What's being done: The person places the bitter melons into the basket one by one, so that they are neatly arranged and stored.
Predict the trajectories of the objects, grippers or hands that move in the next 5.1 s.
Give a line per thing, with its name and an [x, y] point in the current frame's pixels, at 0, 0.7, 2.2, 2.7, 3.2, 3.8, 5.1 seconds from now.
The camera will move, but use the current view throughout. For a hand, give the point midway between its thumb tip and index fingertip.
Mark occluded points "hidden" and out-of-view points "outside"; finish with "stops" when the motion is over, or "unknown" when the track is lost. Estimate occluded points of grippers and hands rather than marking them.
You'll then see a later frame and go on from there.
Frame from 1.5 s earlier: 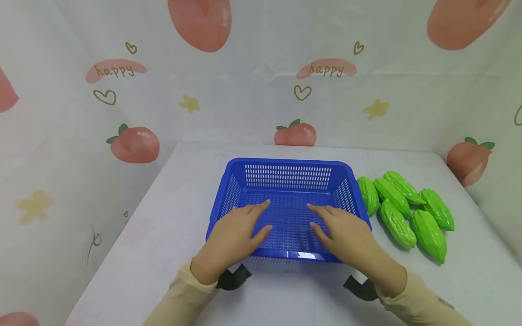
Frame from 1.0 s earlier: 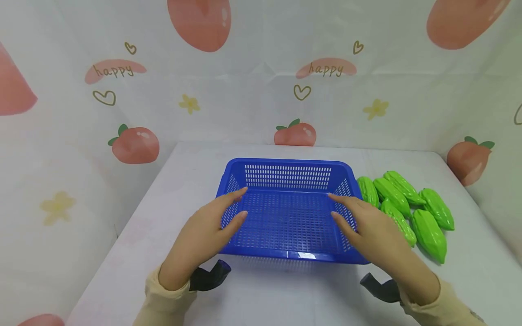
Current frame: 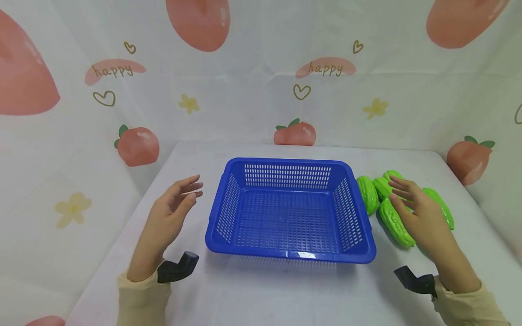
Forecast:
green bitter melon: [396, 224] [396, 224] [396, 224] [396, 223] [396, 221] [395, 220] [408, 201]
left hand: [193, 186] [199, 189] [215, 198] stops
right hand: [390, 186] [396, 198] [397, 214] [397, 218] [394, 223] [395, 224] [414, 195]

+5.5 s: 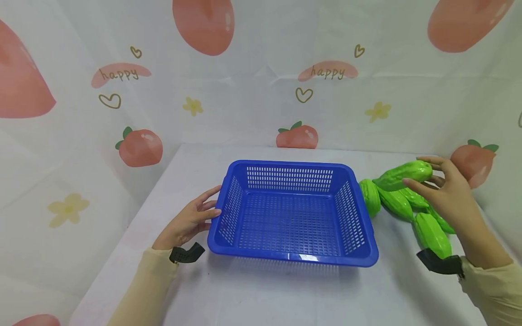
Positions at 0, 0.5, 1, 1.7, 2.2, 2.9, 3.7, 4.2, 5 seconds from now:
green bitter melon: [404, 176] [356, 160] [305, 168] [265, 202] [253, 202] [248, 204] stops
right hand: [409, 171] [367, 142] [307, 148] [264, 185] [252, 186] [246, 190] [244, 192] stops

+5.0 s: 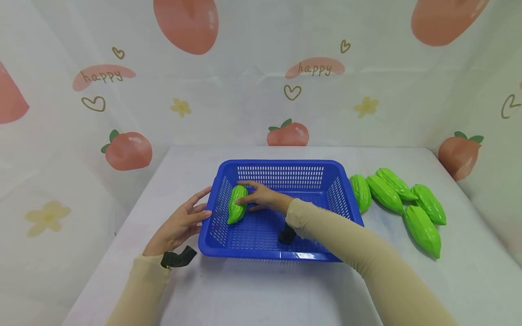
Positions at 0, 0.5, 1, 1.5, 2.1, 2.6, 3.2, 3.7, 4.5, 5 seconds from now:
right hand: [234, 194] [234, 194] [234, 194] [234, 193] [233, 193] [234, 193] [233, 193] [234, 193] [264, 174] [316, 151]

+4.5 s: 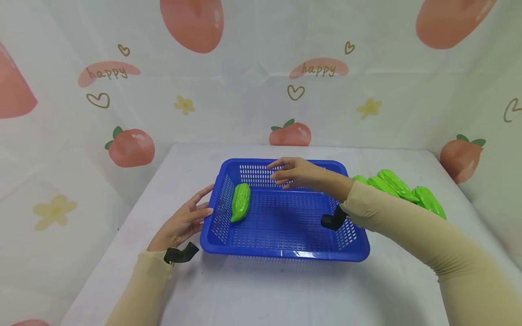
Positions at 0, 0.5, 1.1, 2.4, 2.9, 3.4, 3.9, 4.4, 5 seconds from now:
green bitter melon: [423, 232] [423, 232] [423, 232] [423, 232] [422, 232] [420, 232] [424, 227] [422, 196] [387, 168]
right hand: [267, 173] [319, 151] [411, 155] [427, 219] [425, 218] [423, 218] [428, 213] [426, 182] [394, 156]

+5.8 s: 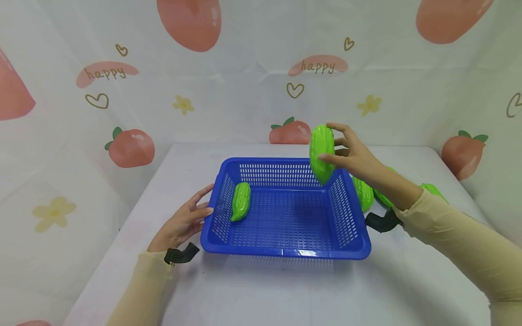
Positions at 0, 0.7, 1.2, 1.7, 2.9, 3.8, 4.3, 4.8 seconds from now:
green bitter melon: [322, 154] [284, 176] [272, 194] [268, 203] [261, 201] stops
right hand: [323, 140] [282, 163] [269, 181] [264, 191] [258, 190] stops

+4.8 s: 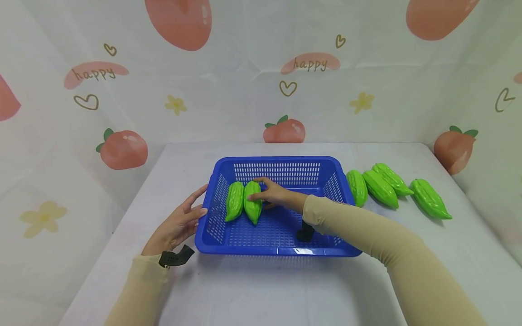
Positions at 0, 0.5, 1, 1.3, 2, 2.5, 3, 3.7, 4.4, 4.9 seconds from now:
right hand: [248, 190] [248, 190] [248, 189] [248, 189] [251, 187] [266, 173] [307, 137] [398, 132] [440, 158] [427, 174]

